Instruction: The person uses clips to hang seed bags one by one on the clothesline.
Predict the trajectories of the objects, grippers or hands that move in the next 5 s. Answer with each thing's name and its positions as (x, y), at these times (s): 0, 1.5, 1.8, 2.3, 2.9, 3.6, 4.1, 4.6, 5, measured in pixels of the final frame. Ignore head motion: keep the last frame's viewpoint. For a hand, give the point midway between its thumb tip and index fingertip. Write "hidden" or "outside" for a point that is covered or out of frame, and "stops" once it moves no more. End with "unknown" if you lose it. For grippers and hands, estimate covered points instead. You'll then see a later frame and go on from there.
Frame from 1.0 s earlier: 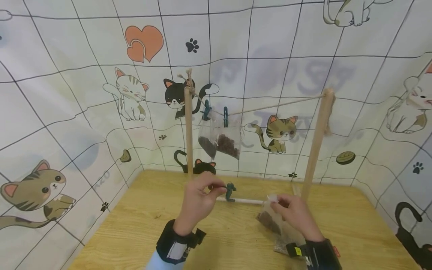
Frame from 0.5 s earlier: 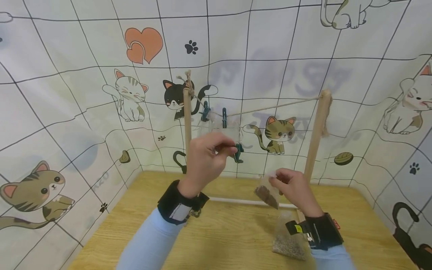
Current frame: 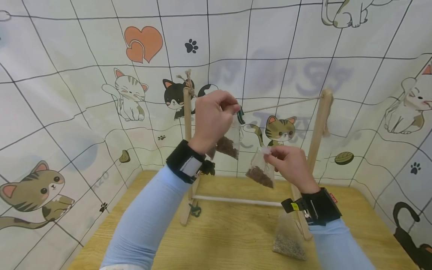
dark teal clip: (240, 116) (251, 116) (251, 118) (252, 113) (252, 119) stops
bag of reddish-brown seeds: (261, 169) (252, 139) stops
left hand: (241, 105) (254, 104) (255, 106) (258, 112) (240, 112) (222, 148) (213, 172) (212, 189) (211, 196)
right hand: (268, 157) (259, 120) (259, 118) (260, 120) (268, 123) (286, 150) (280, 174) (270, 193) (265, 201)

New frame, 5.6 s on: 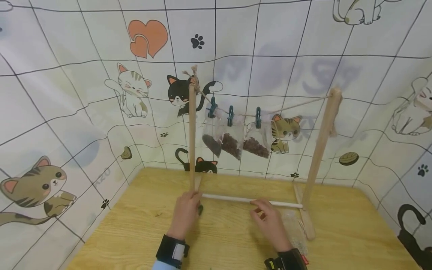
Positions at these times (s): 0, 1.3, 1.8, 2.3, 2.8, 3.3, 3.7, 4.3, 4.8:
dark teal clip: (200, 208) (206, 211) (228, 205) (234, 208) (237, 207) (237, 208) (231, 207) (228, 208) (228, 209)
left hand: (203, 199) (207, 211) (229, 208) (238, 209) (235, 205) (236, 208) (230, 205) (227, 205) (226, 207)
right hand: (253, 207) (240, 211) (242, 206) (242, 208) (245, 207) (242, 208) (255, 207) (292, 209) (297, 214)

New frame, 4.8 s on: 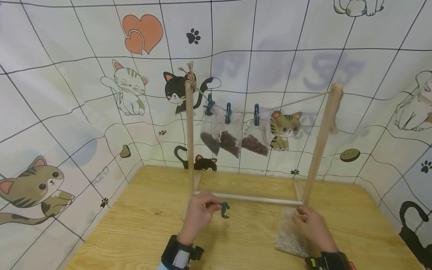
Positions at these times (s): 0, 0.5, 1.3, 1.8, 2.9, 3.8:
dark teal clip: (225, 210) (226, 210) (250, 192) (273, 150) (287, 101) (285, 109)
bag of pale seeds: (290, 235) (291, 235) (294, 225) (299, 198) (308, 156) (300, 139)
left hand: (225, 205) (227, 206) (250, 190) (272, 145) (287, 89) (287, 96)
right hand: (297, 212) (295, 218) (298, 212) (300, 181) (305, 142) (299, 121)

